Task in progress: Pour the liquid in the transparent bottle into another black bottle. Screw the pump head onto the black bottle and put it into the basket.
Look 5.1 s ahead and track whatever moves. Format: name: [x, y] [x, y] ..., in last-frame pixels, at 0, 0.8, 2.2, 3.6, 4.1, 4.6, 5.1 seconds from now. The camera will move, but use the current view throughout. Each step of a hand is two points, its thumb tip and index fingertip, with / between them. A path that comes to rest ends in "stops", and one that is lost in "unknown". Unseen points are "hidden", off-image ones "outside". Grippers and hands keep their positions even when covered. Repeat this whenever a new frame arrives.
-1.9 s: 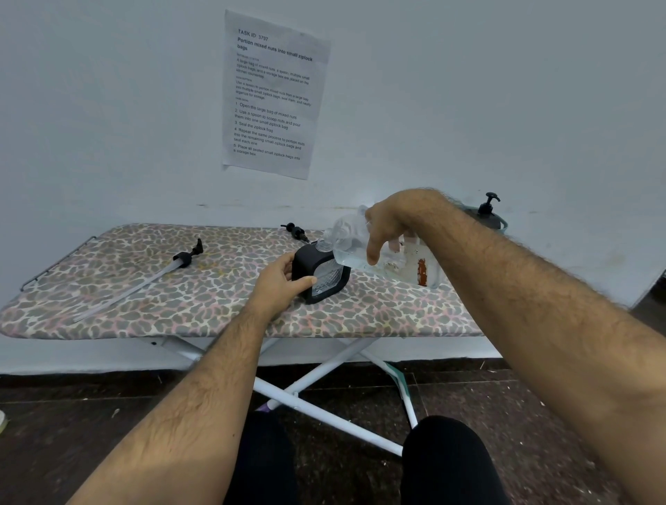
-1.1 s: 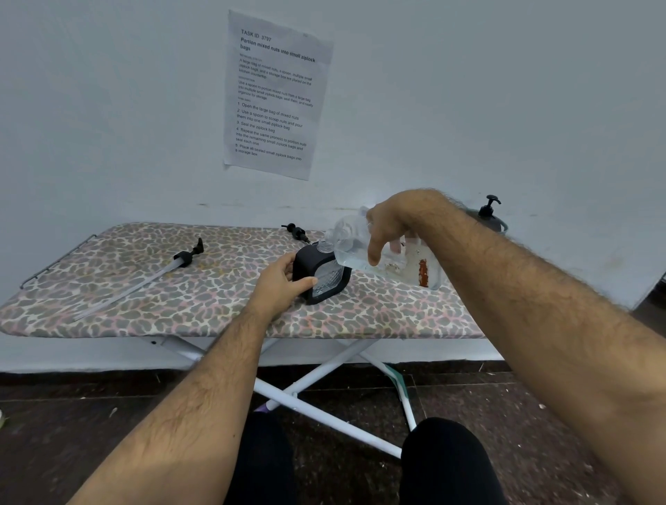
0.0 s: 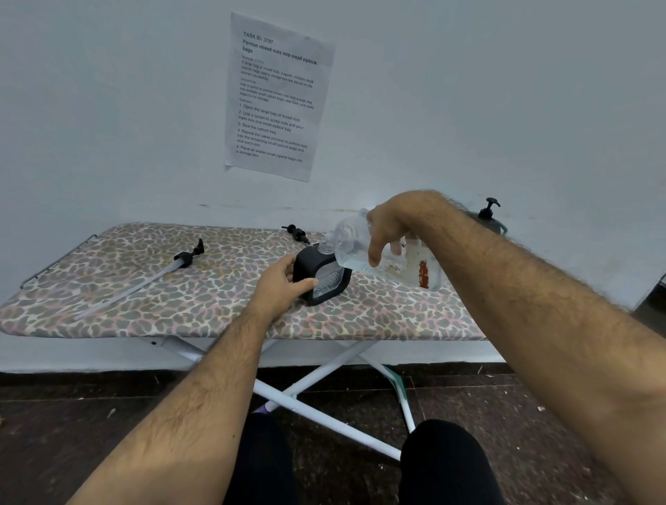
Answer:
black square dispenser bottle: [323, 274] [322, 274] [324, 273] [305, 269] stops
transparent plastic bottle: [387, 252] [388, 254] [420, 255] [426, 251] stops
black pump head with short tube: [299, 233] [299, 233] [299, 233] [299, 233] [299, 233] [298, 232] [308, 210]
left hand: [315, 282]/[303, 256] [315, 281]/[303, 257] [316, 282]/[303, 257] [291, 276]/[281, 250] [297, 282]/[285, 255] [297, 283]/[284, 257] [297, 279]/[279, 254]
right hand: [373, 266]/[378, 235] [372, 267]/[376, 236] [401, 251]/[436, 238] [354, 233]/[354, 233] [314, 228]/[317, 227] [289, 229]/[302, 240] [303, 208]/[307, 213]

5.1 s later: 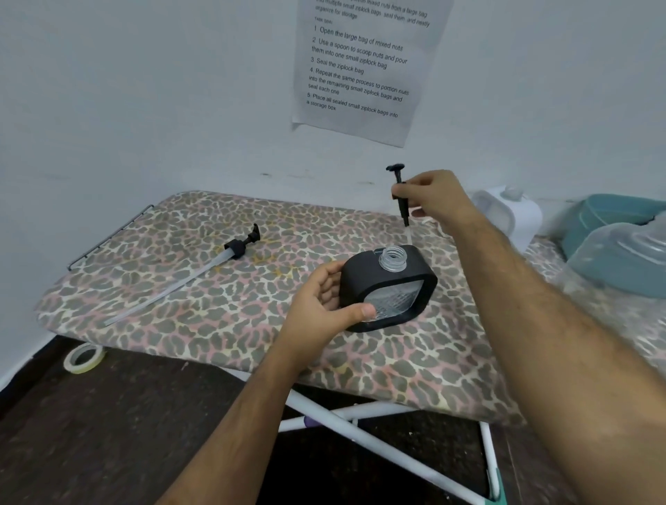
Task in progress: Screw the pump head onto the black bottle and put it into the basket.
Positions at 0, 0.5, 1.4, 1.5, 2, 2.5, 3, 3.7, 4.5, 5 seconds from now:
black square dispenser bottle: [388, 288] [389, 293] [385, 295] [385, 295] [384, 298] [389, 303] stops
black pump head with short tube: [401, 193] [466, 127] [398, 246] stops
left hand: [377, 311]/[353, 264] [374, 305]/[357, 268] [377, 300]/[360, 272] [375, 300]/[358, 271] [375, 287]/[350, 247] [391, 278]/[373, 241] [392, 279]/[374, 250] [393, 278]/[376, 253] [393, 280]/[373, 249] [390, 279]/[371, 248]
right hand: [393, 189]/[398, 196] [460, 129]/[457, 123] [392, 250]/[393, 240] [390, 255]/[392, 245] [382, 255]/[399, 246] [407, 263]/[394, 236] [400, 261]/[401, 265] [387, 256]/[403, 249] [401, 261]/[400, 232] [410, 262]/[414, 203]

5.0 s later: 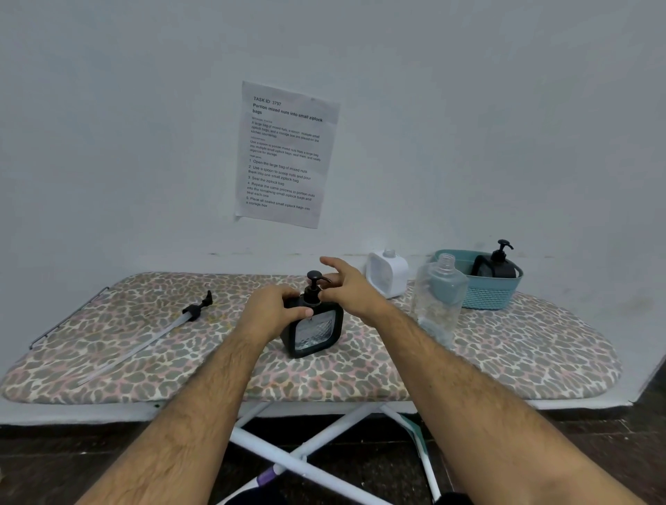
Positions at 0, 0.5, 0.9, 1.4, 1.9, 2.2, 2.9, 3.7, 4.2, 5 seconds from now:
black square dispenser bottle: [312, 327] [312, 327] [312, 327] [312, 327] [312, 327] [312, 327] [313, 326] [312, 326] [313, 325] [390, 232]
black pump head with short tube: [312, 289] [311, 290] [311, 290] [311, 289] [312, 290] [313, 289] [313, 290] [313, 290] [314, 290] [394, 183]
left hand: [311, 310]/[297, 294] [311, 311]/[298, 294] [311, 311]/[297, 294] [312, 311]/[297, 293] [311, 311]/[298, 293] [312, 311]/[298, 295] [312, 310]/[299, 298] [309, 311]/[297, 292] [294, 328]/[285, 305] [359, 217]/[372, 202]
right hand: [322, 298]/[321, 262] [317, 295]/[317, 263] [321, 294]/[318, 261] [312, 298]/[318, 261] [315, 300]/[319, 262] [309, 301]/[320, 256] [311, 302]/[320, 262] [316, 298]/[326, 265] [334, 314]/[329, 292] [407, 219]/[416, 210]

